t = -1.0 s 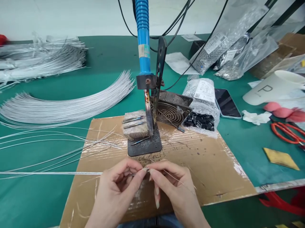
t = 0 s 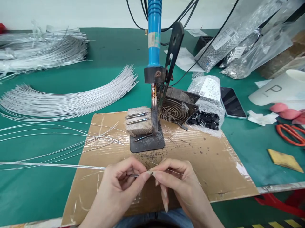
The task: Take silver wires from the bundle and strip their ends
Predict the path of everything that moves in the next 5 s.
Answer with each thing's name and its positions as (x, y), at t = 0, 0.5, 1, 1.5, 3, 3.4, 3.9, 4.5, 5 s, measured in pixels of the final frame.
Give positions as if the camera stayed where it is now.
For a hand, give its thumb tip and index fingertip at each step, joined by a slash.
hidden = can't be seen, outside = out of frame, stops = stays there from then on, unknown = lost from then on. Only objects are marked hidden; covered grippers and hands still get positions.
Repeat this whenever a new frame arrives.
small bunch of silver wires: (60, 165) (59, 165) (61, 165) (60, 166) (61, 168) (62, 166) (62, 166) (61, 167) (55, 169)
short thin metal wire: (174, 172) (174, 173) (175, 174) (175, 178) (176, 179) (177, 175) (177, 174) (176, 178) (179, 181)
left hand: (151, 170)/(145, 183) (149, 169)/(144, 179) (147, 168)/(145, 178) (147, 167)/(145, 179) (145, 167)/(144, 175) (147, 169)/(146, 179) (148, 170)/(146, 179) (146, 168)/(145, 176) (145, 167)/(145, 175)
right hand: (153, 171)/(152, 179) (155, 169)/(150, 176) (154, 166)/(151, 177) (155, 168)/(149, 175) (152, 167)/(149, 172) (155, 169)/(153, 177) (156, 169)/(153, 179) (156, 169)/(152, 174) (168, 163)/(155, 167)

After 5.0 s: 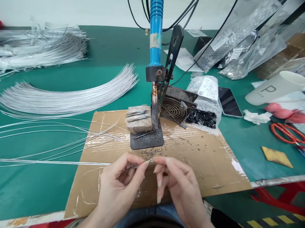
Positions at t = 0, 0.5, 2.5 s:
small bunch of silver wires: (60, 163) (15, 151) (40, 138)
short thin metal wire: (177, 174) (231, 160) hidden
left hand: (146, 163)/(145, 170) (119, 138)/(119, 141) (68, 110)/(69, 114)
right hand: (167, 158)/(155, 162) (235, 149)/(217, 149) (231, 137)/(207, 147)

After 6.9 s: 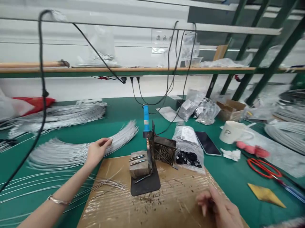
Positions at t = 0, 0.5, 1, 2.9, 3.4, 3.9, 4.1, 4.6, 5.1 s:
small bunch of silver wires: hidden (79, 153) (62, 182) outside (61, 220) (71, 208) (84, 203) (86, 201) (86, 201)
short thin metal wire: hidden hidden outside hidden hidden hidden (177, 215) (179, 215) (171, 216)
left hand: (111, 140)/(109, 140) (106, 139)/(103, 144) (102, 210)/(94, 224) (19, 193)/(11, 187) unknown

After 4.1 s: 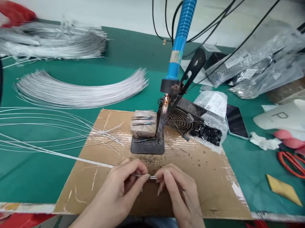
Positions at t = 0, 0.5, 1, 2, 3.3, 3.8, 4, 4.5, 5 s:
small bunch of silver wires: (66, 156) (68, 155) (68, 155) (66, 155) (62, 156) stops
short thin metal wire: (181, 192) (183, 192) (173, 190) (176, 186) (175, 184) (174, 185) (174, 185) (180, 189) (181, 188)
left hand: (146, 173)/(144, 184) (148, 174)/(148, 183) (151, 175)/(145, 184) (149, 170)/(146, 178) stops
right hand: (164, 171)/(156, 188) (160, 173)/(158, 188) (163, 175)/(160, 189) (156, 170)/(151, 171) (157, 170)/(150, 177) (157, 170)/(151, 177) (156, 170)/(151, 177) (164, 168)/(153, 165) (164, 166)/(153, 166)

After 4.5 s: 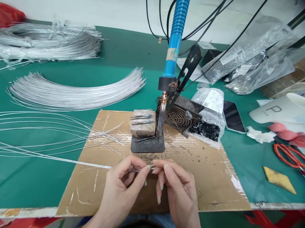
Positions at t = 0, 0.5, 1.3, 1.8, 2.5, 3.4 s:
small bunch of silver wires: (60, 159) (61, 158) (63, 160) (64, 159) (65, 158) (43, 154)
short thin metal wire: (182, 185) (182, 184) (177, 181) (179, 182) (180, 182) (195, 180)
left hand: (149, 165)/(147, 176) (150, 167)/(148, 176) (147, 168)/(148, 175) (147, 170)/(148, 176) (146, 170)/(147, 178) (137, 169)/(140, 172)
right hand: (165, 165)/(155, 163) (165, 164)/(155, 164) (156, 168)/(152, 172) (157, 170)/(155, 177) (158, 172)/(155, 179) (193, 167)/(178, 164)

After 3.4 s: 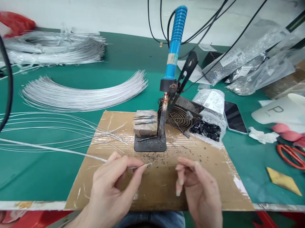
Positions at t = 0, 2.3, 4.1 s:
small bunch of silver wires: hidden (48, 131) (77, 151)
short thin metal wire: (196, 177) (188, 187) (177, 191)
left hand: (140, 166)/(143, 169) (106, 152)/(99, 160) (128, 190)/(134, 172)
right hand: (195, 164)/(180, 162) (170, 173)/(163, 181) (150, 180)/(152, 189)

